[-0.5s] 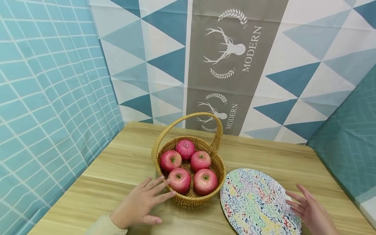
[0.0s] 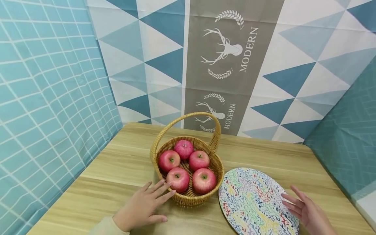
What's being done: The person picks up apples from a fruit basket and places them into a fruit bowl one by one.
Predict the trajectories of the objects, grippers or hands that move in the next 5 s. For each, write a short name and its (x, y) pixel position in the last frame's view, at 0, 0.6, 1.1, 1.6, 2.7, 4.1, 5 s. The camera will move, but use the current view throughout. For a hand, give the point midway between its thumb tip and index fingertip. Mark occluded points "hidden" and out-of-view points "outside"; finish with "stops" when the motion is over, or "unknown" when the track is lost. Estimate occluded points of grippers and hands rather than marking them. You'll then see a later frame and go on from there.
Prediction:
right hand: (291, 186) (273, 181) (257, 174) (233, 160) (193, 158) (198, 184) (196, 175)

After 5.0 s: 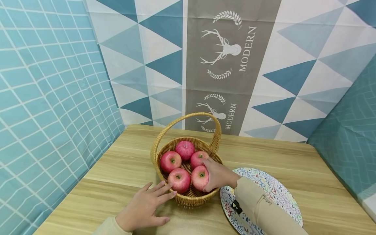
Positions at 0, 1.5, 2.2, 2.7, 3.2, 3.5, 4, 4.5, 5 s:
red apple: (202, 178) (211, 170) (221, 172) (228, 169) (238, 171) (239, 170) (242, 172) (240, 182) (235, 182)
right hand: (197, 176) (207, 172) (217, 174) (224, 172) (234, 173) (235, 173) (237, 174) (239, 178) (235, 180)

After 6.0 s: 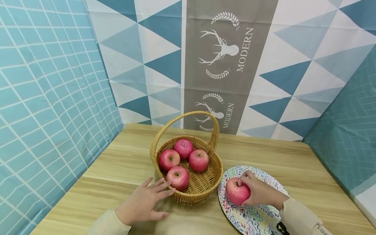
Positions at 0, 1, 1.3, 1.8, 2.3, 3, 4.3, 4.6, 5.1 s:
red apple: (238, 191) (237, 202) stops
right hand: (238, 199) (232, 177) (225, 174) (213, 170) (199, 166) (183, 173) (177, 169) (178, 168) (174, 172)

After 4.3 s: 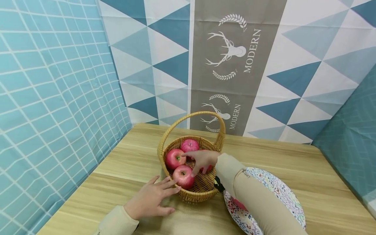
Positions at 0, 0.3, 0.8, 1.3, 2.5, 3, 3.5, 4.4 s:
red apple: (184, 177) (184, 177) (184, 177) (184, 177) (185, 172) (190, 167) (199, 164) (214, 166)
right hand: (183, 168) (184, 167) (180, 170) (177, 177) (179, 174) (184, 168) (193, 166) (207, 168)

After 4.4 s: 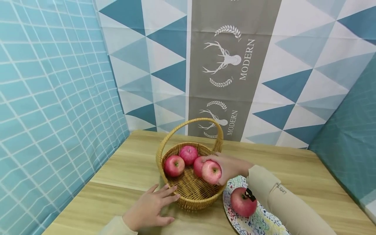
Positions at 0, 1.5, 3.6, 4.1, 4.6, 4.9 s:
red apple: (213, 172) (259, 176) (286, 201) (282, 200) (284, 200) (286, 200)
right hand: (205, 174) (252, 183) (281, 205) (278, 204) (279, 202) (275, 197)

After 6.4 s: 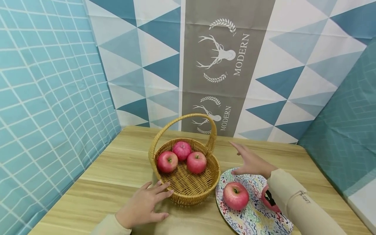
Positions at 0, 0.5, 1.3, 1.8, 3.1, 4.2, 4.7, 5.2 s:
red apple: (196, 163) (196, 163) (196, 163) (196, 163) (197, 164) (195, 165) (195, 162) (195, 155)
right hand: (228, 158) (214, 155) (203, 154) (196, 156) (195, 158) (190, 165) (191, 162) (192, 154)

